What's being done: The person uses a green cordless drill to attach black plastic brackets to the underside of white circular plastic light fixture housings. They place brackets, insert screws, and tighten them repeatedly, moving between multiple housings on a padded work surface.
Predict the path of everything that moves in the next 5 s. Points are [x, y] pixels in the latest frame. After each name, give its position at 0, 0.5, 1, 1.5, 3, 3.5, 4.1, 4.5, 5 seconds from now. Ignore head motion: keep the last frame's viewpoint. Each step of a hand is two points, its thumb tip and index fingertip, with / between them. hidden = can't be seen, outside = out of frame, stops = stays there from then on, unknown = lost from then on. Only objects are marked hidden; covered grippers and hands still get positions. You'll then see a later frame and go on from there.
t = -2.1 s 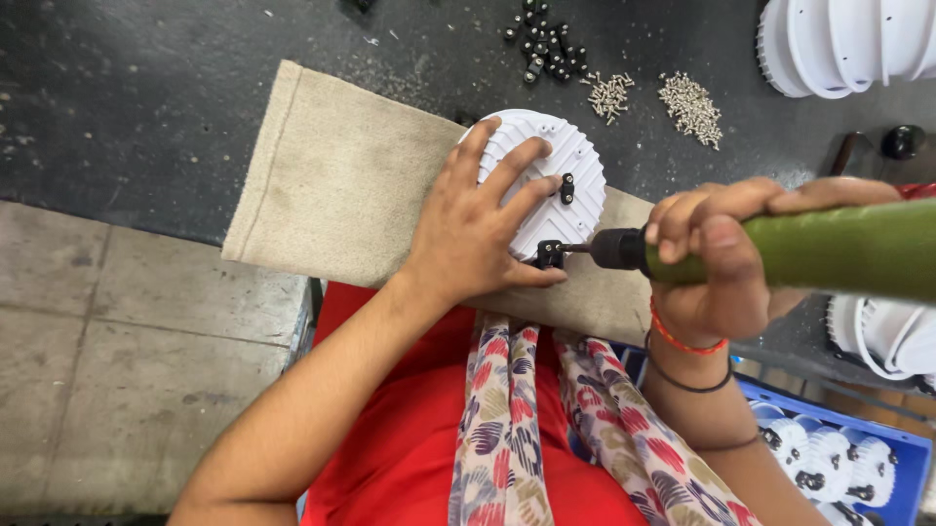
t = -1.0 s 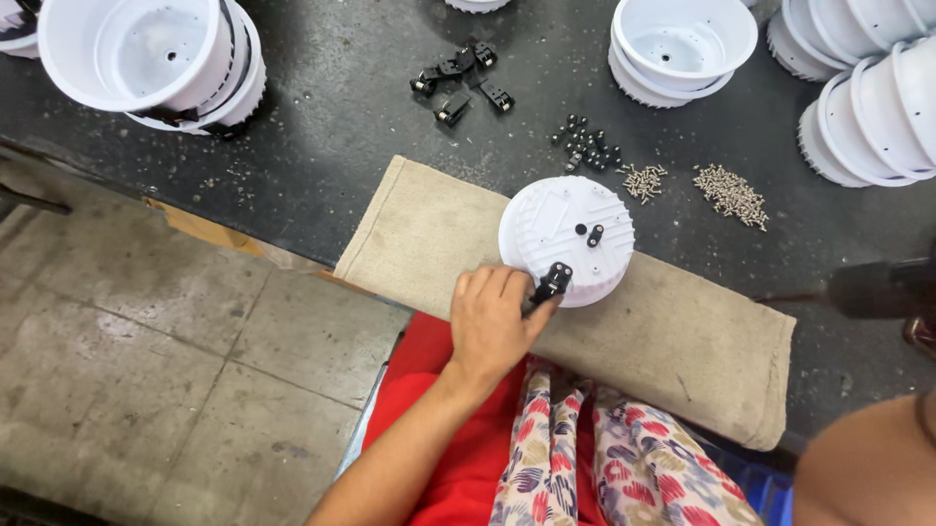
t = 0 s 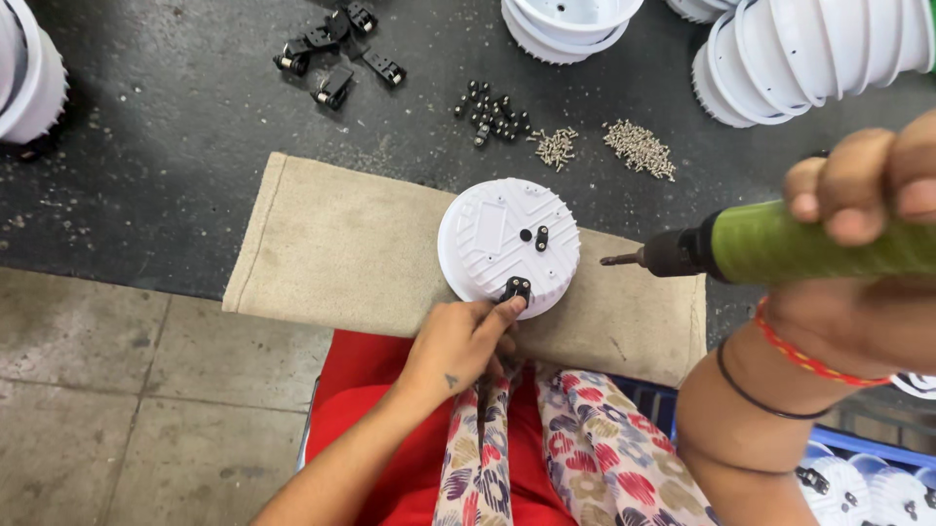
green electric screwdriver: [782, 243] [749, 275] [775, 248] [746, 267] [742, 263] [771, 256] [737, 244] [734, 264] [753, 213]
white round light housing: [509, 248] [516, 245] [513, 242] [521, 239] [529, 237] [524, 236] stops
black plastic bracket: [515, 292] [524, 297] [521, 293] [532, 288] [541, 290] [535, 285] [535, 285] [534, 291] [531, 278]
left hand: [516, 302]/[508, 342] [523, 305]/[517, 360] [521, 301]/[516, 356] [531, 300]/[525, 353] [539, 301]/[533, 358] [535, 296]/[529, 348] [534, 295]/[529, 350] [533, 302]/[526, 354] [529, 289]/[523, 337]
right hand: outside/[883, 183] outside/[779, 248] outside/[772, 230] outside/[796, 237] outside/[781, 211] outside/[838, 198] outside/[780, 223] outside/[750, 243] outside/[762, 195]

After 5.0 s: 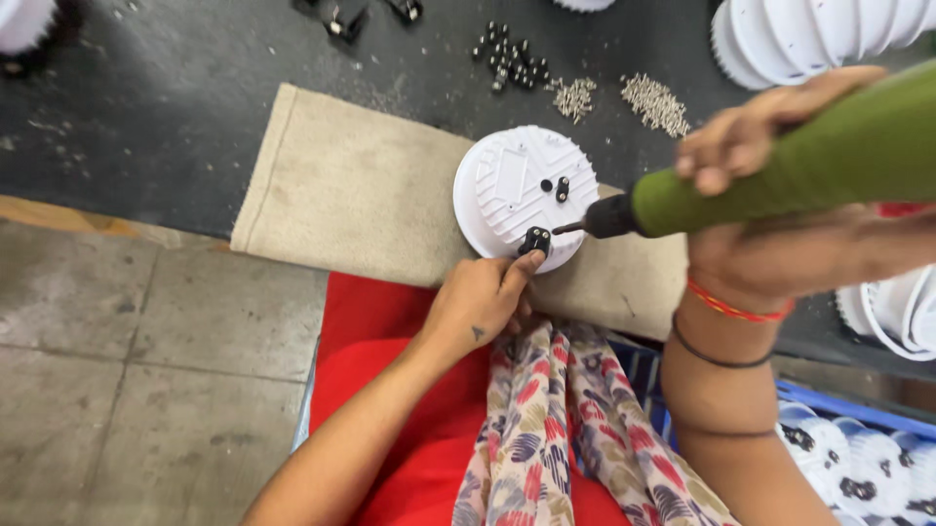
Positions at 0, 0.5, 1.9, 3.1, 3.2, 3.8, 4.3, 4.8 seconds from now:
green electric screwdriver: [768, 172] [869, 197] [835, 136] stops
white round light housing: [525, 200] [448, 194] [423, 225] [482, 223] [481, 224] [461, 227] stops
black plastic bracket: [535, 243] [454, 163] [395, 178] [471, 159] [472, 160] [458, 162] stops
left hand: [534, 253]/[525, 302] [468, 121]/[419, 148] [363, 126]/[352, 102] [475, 185]/[468, 155] [472, 188]/[466, 156] [443, 190]/[441, 162] stops
right hand: outside/[783, 149] outside/[869, 171] [479, 194]/[491, 193] [532, 204]/[537, 219] [531, 206]/[540, 222] [509, 215]/[522, 229] stops

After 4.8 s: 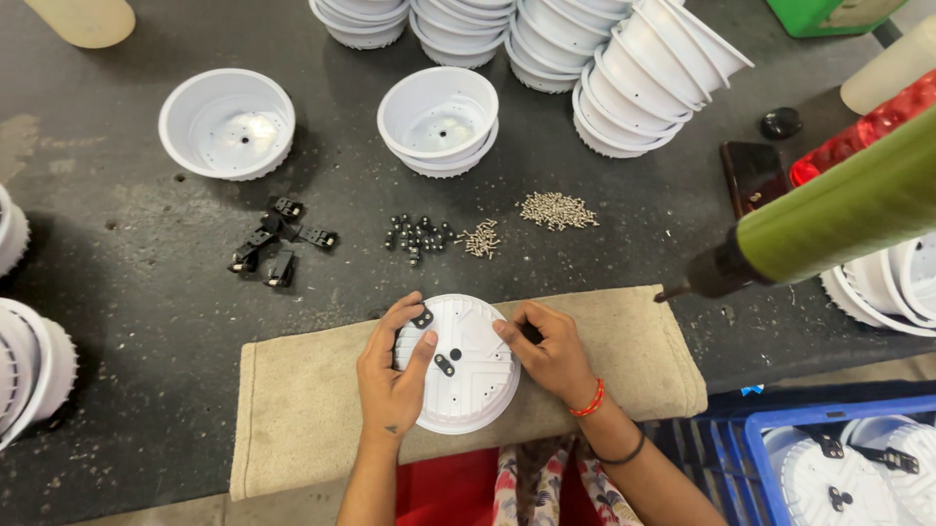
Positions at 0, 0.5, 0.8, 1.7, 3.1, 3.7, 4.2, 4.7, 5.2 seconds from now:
black plastic bracket: [281, 269] [281, 269] [281, 269] [281, 277] [303, 283] [351, 310] [530, 487] [523, 402] [565, 339]
left hand: [429, 334]/[419, 311] [402, 312]/[404, 297] [291, 266]/[283, 256] [306, 280]/[280, 249] [333, 277]/[301, 259] [358, 326]/[342, 303] [523, 507]/[532, 473] [555, 398]/[534, 378] [512, 373]/[489, 363]
right hand: [498, 326]/[515, 337] [511, 317]/[524, 326] [509, 316]/[524, 325] [515, 324]/[528, 333] [516, 322]/[530, 332] [550, 371]/[547, 369] outside/[525, 474] [562, 403]/[553, 367] [564, 349]/[567, 318]

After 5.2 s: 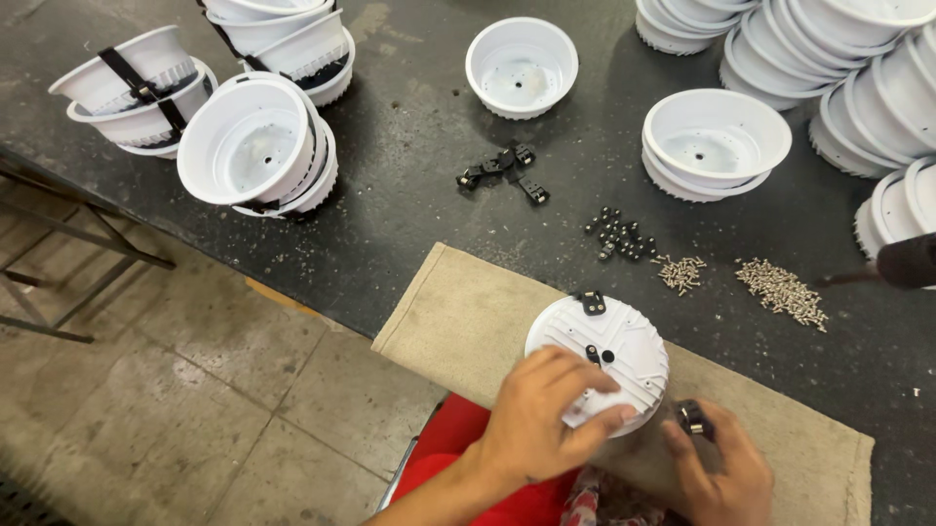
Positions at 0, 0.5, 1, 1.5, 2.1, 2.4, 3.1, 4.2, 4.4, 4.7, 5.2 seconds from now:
white round light housing: [600, 362] [584, 367] [584, 367] [584, 367] [584, 367] [584, 367] [584, 367] [576, 357] [570, 346] stops
black plastic bracket: [591, 302] [591, 302] [591, 302] [591, 302] [591, 302] [591, 302] [591, 302] [592, 290] [601, 283] stops
black plastic bracket: [693, 421] [673, 390] [676, 383] [676, 383] [676, 383] [676, 383] [676, 383] [674, 404] [671, 433] [567, 472] [579, 502]
left hand: [623, 414]/[603, 390] [518, 298]/[507, 289] [511, 306]/[501, 298] [521, 309]/[514, 300] [526, 306]/[518, 300] [525, 310]/[516, 301] [509, 301]/[507, 295] [590, 418]/[580, 329] [582, 418]/[578, 360] [567, 476]/[583, 480] [578, 517]/[584, 519]
right hand: [670, 431]/[692, 405] [665, 430]/[699, 407] outside outside outside [880, 512]/[868, 505] outside [655, 407]/[679, 380] [648, 446]/[674, 419] [569, 496]/[595, 476] outside/[603, 510]

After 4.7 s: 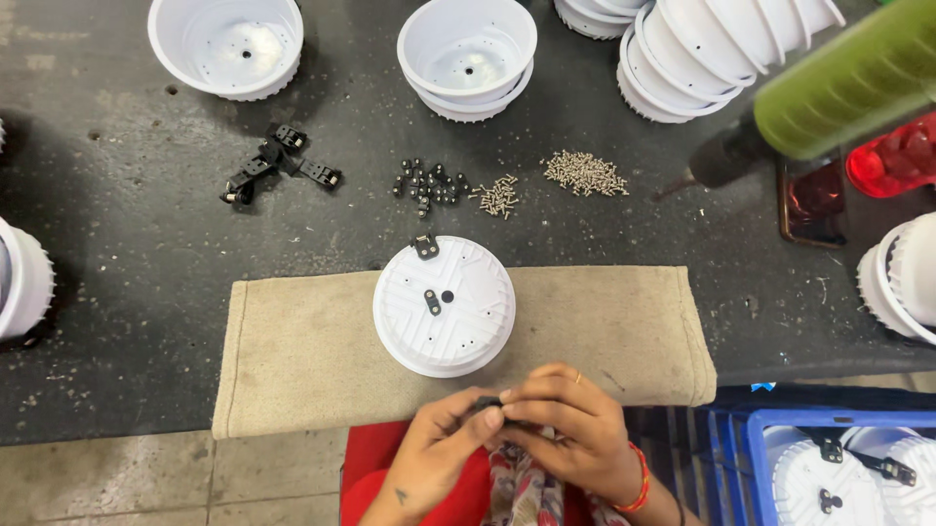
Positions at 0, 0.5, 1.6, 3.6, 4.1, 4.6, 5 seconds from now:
green electric screwdriver: [834, 95] [834, 95] [834, 95] [771, 121] [731, 272] [717, 267] [702, 269]
white round light housing: [445, 305] [445, 305] [453, 294] [467, 302] [479, 289] [484, 287] [487, 284]
black plastic bracket: [494, 409] [515, 427] [487, 342] [503, 356] [516, 341] [524, 337] [529, 334]
left hand: [496, 413]/[511, 406] [517, 443]/[524, 438] [490, 362]/[462, 298] [518, 364]/[482, 299] [533, 355]/[497, 288] [544, 351]/[505, 283] [550, 351]/[510, 283]
right hand: [501, 433]/[512, 406] [527, 446]/[535, 423] [490, 373]/[499, 362] outside/[850, 221] [697, 257]/[733, 210] [648, 261]/[691, 222] [630, 263]/[675, 219]

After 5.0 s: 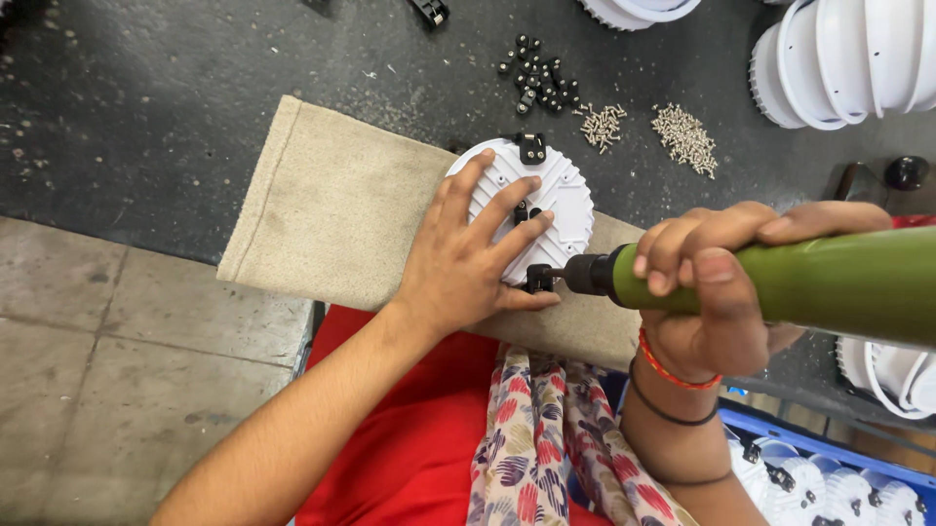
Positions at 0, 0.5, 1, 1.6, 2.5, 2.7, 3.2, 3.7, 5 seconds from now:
green electric screwdriver: [760, 278] [786, 271] [772, 248] [914, 292] outside stops
white round light housing: [519, 213] [514, 212] [511, 213] [492, 218] [491, 221] [493, 222] [501, 219] [504, 218] [495, 218]
black plastic bracket: [540, 278] [535, 272] [531, 273] [507, 280] [507, 281] [509, 280] [515, 280] [520, 279] [508, 279]
small silver screw: hidden hidden hidden hidden hidden [631, 117] [524, 276] [525, 275] [515, 271]
left hand: [554, 300]/[544, 221] [549, 292]/[540, 213] [543, 292]/[536, 216] [517, 294]/[515, 219] [517, 298]/[512, 222] [520, 297]/[515, 222] [524, 300]/[524, 224] [530, 299]/[528, 223] [519, 298]/[514, 222]
right hand: [719, 248]/[785, 223] [780, 238]/[848, 218] [709, 226]/[778, 195] outside/[835, 242] [623, 115]/[632, 110] [628, 111]/[633, 108] [539, 288]/[537, 276] [535, 275]/[535, 261] [632, 159]/[635, 156]

